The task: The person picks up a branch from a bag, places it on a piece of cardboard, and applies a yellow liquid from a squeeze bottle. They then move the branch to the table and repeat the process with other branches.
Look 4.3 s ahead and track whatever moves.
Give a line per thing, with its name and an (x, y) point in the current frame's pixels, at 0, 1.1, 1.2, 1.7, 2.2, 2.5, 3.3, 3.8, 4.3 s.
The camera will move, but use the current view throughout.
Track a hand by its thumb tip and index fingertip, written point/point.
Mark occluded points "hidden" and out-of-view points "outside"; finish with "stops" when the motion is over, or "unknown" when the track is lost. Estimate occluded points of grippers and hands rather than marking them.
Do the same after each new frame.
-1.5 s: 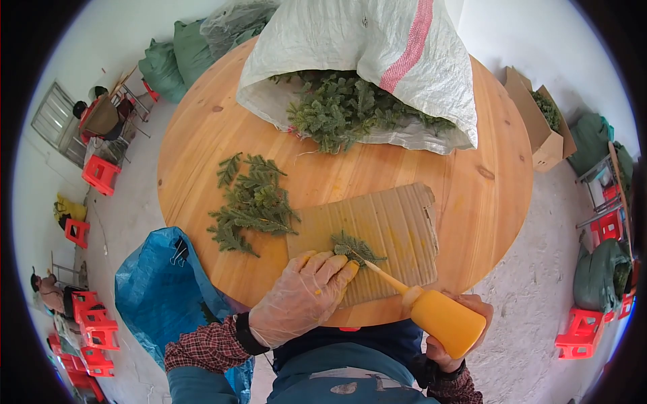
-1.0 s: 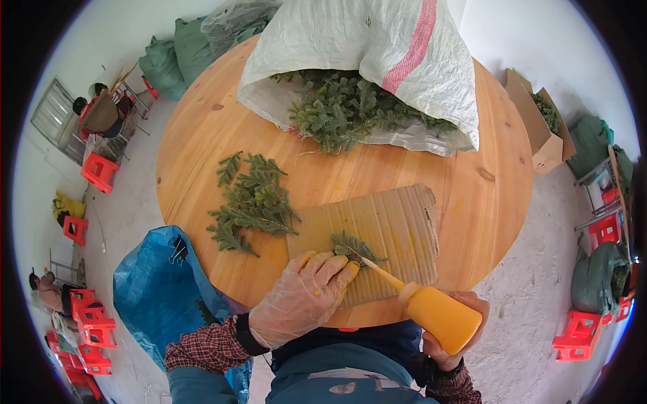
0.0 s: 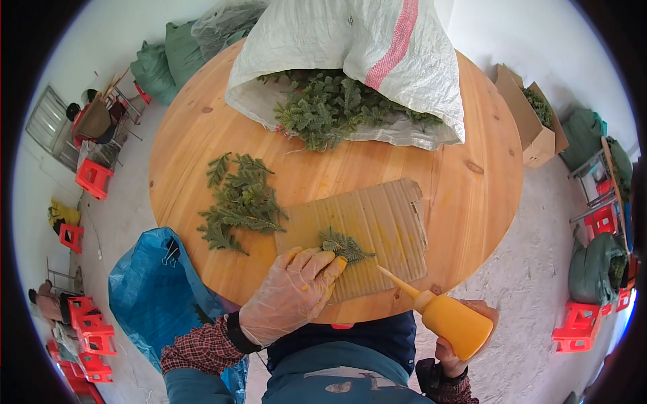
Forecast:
yellow squeeze bottle: (453, 323) (432, 309) (437, 312) (426, 302) (454, 315) (459, 317) (475, 310) (474, 313) (479, 316)
green fir sprig: (345, 246) (346, 247) (345, 246) (345, 246) (345, 247) (347, 245) (306, 223) (281, 189) (281, 189)
left hand: (327, 290)/(340, 263) (326, 290)/(339, 262) (326, 290)/(339, 263) (326, 290)/(339, 263) (325, 291)/(339, 266) (334, 276)/(348, 251) (286, 234)/(297, 206) (292, 117)/(294, 108) (291, 159)/(289, 151)
right hand: (429, 343)/(472, 303) (408, 335)/(452, 287) (412, 336)/(459, 293) (398, 326)/(446, 282) (435, 338)/(470, 296) (439, 337)/(473, 298) (471, 332)/(483, 293) (470, 331)/(484, 297) (475, 335)/(484, 300)

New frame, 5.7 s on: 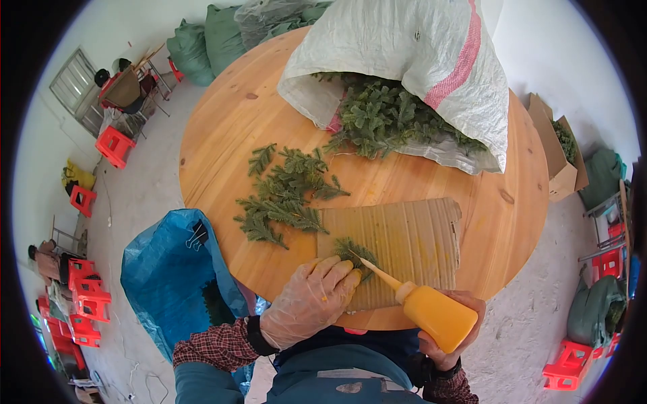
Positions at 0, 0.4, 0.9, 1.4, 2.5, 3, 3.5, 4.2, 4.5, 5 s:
yellow squeeze bottle: (437, 315) (444, 322) (458, 334) (460, 335) (465, 331) (489, 328) (500, 323) (502, 323) (505, 328) (485, 327)
green fir sprig: (355, 255) (358, 255) (362, 257) (358, 255) (363, 257) (369, 261) hidden hidden hidden hidden
green fir sprig: hidden hidden hidden hidden hidden hidden hidden (333, 133) (380, 208) (385, 260)
left hand: (343, 297)/(355, 274) (345, 297)/(356, 274) (346, 295)/(356, 274) (346, 296)/(356, 274) (347, 294)/(356, 274) (352, 269)/(367, 247) (267, 170)/(267, 154) (313, 136)/(309, 128) (340, 202)/(356, 189) (356, 291)/(377, 268)
right hand: (414, 339)/(456, 294) (421, 347)/(463, 302) (434, 357)/(478, 315) (435, 357)/(478, 315) (443, 352)/(483, 313) (480, 347)/(496, 313) (499, 338)/(507, 307) (502, 337)/(509, 309) (504, 342)/(513, 315) (473, 344)/(496, 310)

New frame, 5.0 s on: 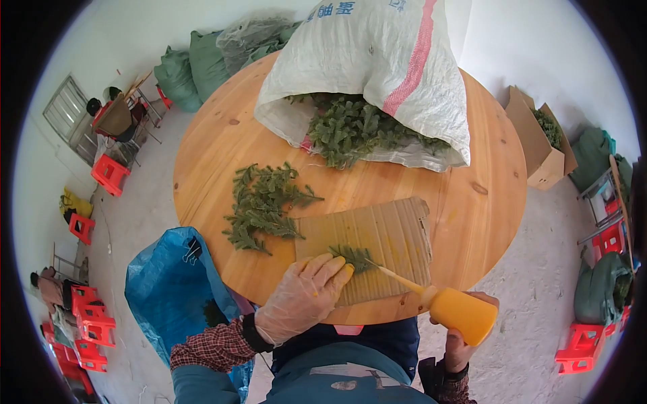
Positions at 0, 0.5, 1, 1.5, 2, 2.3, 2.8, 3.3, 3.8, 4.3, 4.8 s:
yellow squeeze bottle: (460, 313) (428, 300) (435, 303) (449, 306) (457, 311) (467, 311) (478, 309) (475, 308) (483, 309) (481, 319) (436, 318)
green fir sprig: hidden hidden hidden hidden hidden hidden hidden hidden (302, 145) (356, 261) (355, 256)
left hand: (331, 288)/(347, 265) (335, 292)/(347, 268) (335, 291)/(348, 268) (334, 291)/(348, 268) (335, 290)/(348, 269) (334, 291)/(348, 270) (322, 265)/(335, 244) (315, 173)/(305, 166) (290, 150)/(298, 141) (316, 251)/(335, 232) (333, 286)/(344, 262)
right hand: (447, 330)/(472, 296) (404, 322)/(445, 282) (411, 322)/(452, 284) (425, 323)/(466, 288) (437, 325)/(472, 294) (449, 324)/(480, 296) (474, 323)/(486, 295) (472, 317)/(485, 295) (480, 320)/(490, 295) (481, 331)/(492, 306) (409, 340)/(455, 301)

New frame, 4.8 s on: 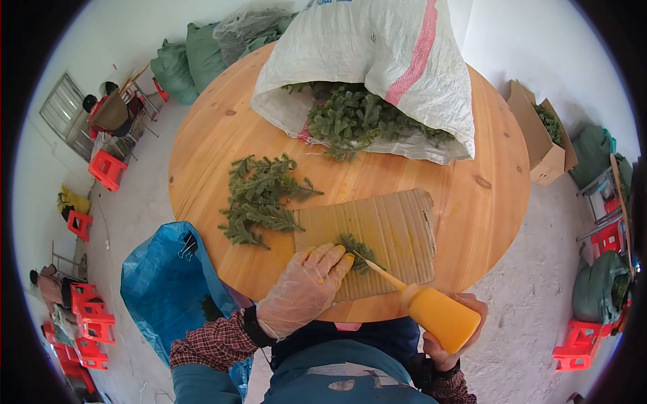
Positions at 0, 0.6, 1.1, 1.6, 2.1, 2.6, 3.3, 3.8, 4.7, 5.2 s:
yellow squeeze bottle: (441, 316) (433, 312) (455, 319) (467, 323) (460, 320) (478, 281) (442, 270) (450, 268) (458, 299) (434, 296)
green fir sprig: hidden hidden hidden hidden hidden hidden (341, 147) (351, 147) (352, 247) (350, 244)
right hand: (413, 339)/(460, 298) (409, 335)/(451, 294) (432, 336)/(472, 301) (449, 339)/(482, 304) (441, 337)/(476, 302) (486, 298)/(475, 269) (455, 278)/(440, 256) (466, 279)/(449, 258) (462, 318)/(457, 286) (411, 315)/(451, 279)

